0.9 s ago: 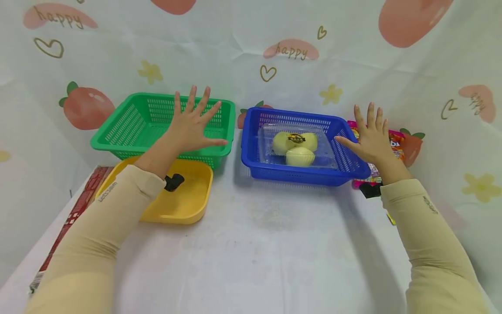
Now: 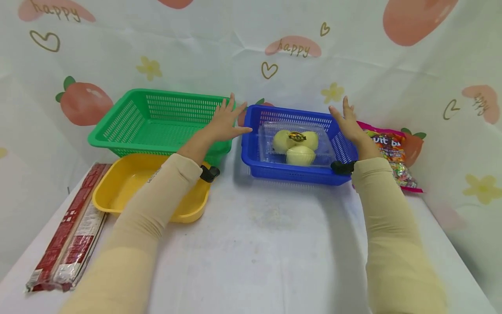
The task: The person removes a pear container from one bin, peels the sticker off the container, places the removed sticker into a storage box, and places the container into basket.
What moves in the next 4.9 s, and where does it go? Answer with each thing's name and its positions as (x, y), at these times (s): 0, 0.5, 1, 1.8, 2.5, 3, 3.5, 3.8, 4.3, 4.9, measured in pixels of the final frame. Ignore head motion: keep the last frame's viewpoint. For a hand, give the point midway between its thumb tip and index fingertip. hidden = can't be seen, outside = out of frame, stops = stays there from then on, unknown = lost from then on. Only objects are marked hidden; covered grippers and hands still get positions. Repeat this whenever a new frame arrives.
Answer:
clear plastic container of pears: (296, 146) (296, 146) (296, 146) (293, 145) (292, 143) (295, 138) (298, 133) (301, 131) (302, 128) (296, 142)
black and gold sticker: (296, 136) (296, 136) (296, 136) (293, 136) (293, 135) (297, 128) (300, 122) (303, 117) (302, 114) (297, 126)
left hand: (246, 114) (256, 116) (256, 126) (248, 130) (248, 130) (248, 129) (250, 124) (259, 110) (264, 106) (253, 112)
right hand: (338, 100) (326, 118) (319, 133) (314, 140) (316, 137) (321, 131) (325, 125) (329, 122) (331, 119) (331, 132)

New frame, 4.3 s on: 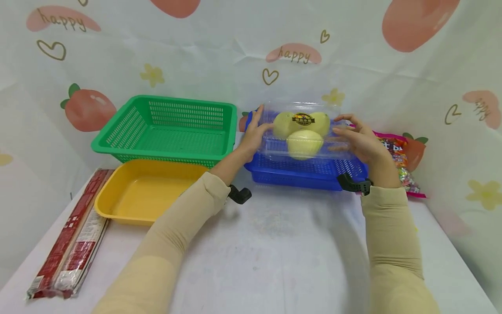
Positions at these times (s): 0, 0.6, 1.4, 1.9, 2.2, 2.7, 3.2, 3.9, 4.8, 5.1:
clear plastic container of pears: (303, 133) (296, 147) (281, 189) (276, 214) (273, 223) stops
black and gold sticker: (303, 120) (298, 131) (281, 177) (276, 204) (274, 212) (270, 213) stops
left hand: (265, 112) (254, 118) (236, 167) (234, 197) (235, 207) (232, 211) unknown
right hand: (332, 124) (331, 137) (318, 192) (311, 216) (307, 224) (302, 225) (300, 205) (259, 205) (264, 211) (264, 211)

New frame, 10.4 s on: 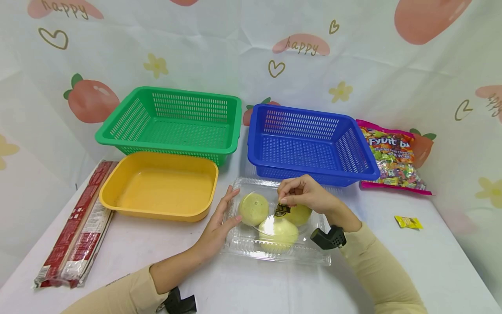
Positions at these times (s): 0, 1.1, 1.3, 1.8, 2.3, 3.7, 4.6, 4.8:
black and gold sticker: (282, 209) (285, 208) (286, 209) (286, 208) (285, 188) (276, 187) (252, 164) (244, 160)
right hand: (279, 204) (283, 201) (283, 200) (284, 199) (286, 183) (280, 181) (258, 162) (249, 159)

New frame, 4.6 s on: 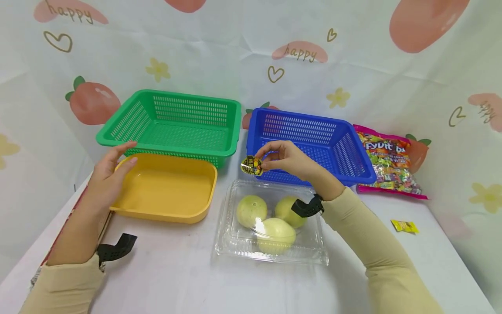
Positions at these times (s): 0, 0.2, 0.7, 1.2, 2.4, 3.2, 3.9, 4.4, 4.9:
black and gold sticker: (251, 166) (243, 162) (230, 162) (208, 158) (156, 178) (158, 190) stops
left hand: (133, 149) (117, 148) (116, 161) (120, 165) (117, 167) (117, 168) (117, 167) (117, 166) (121, 162)
right hand: (257, 164) (248, 161) (233, 157) (208, 153) (155, 173) (156, 174) (149, 174) (180, 165) (230, 161)

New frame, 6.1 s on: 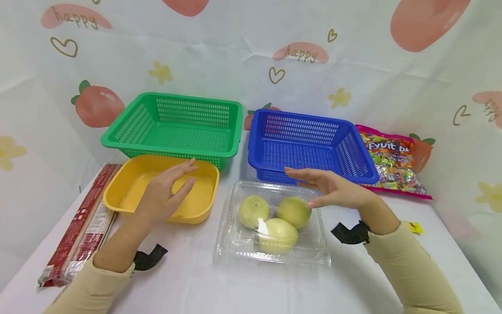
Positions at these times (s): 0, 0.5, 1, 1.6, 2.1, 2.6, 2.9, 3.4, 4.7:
clear plastic container of pears: (274, 223) (274, 223) (274, 223) (276, 221) (276, 221) (276, 221) (276, 221) (275, 219) (260, 182)
left hand: (192, 174) (224, 197) (244, 217) (247, 227) (248, 228) (248, 229) (248, 230) (247, 230) (223, 192)
right hand: (296, 191) (307, 204) (316, 222) (310, 234) (304, 236) (303, 238) (302, 239) (302, 241) (292, 206)

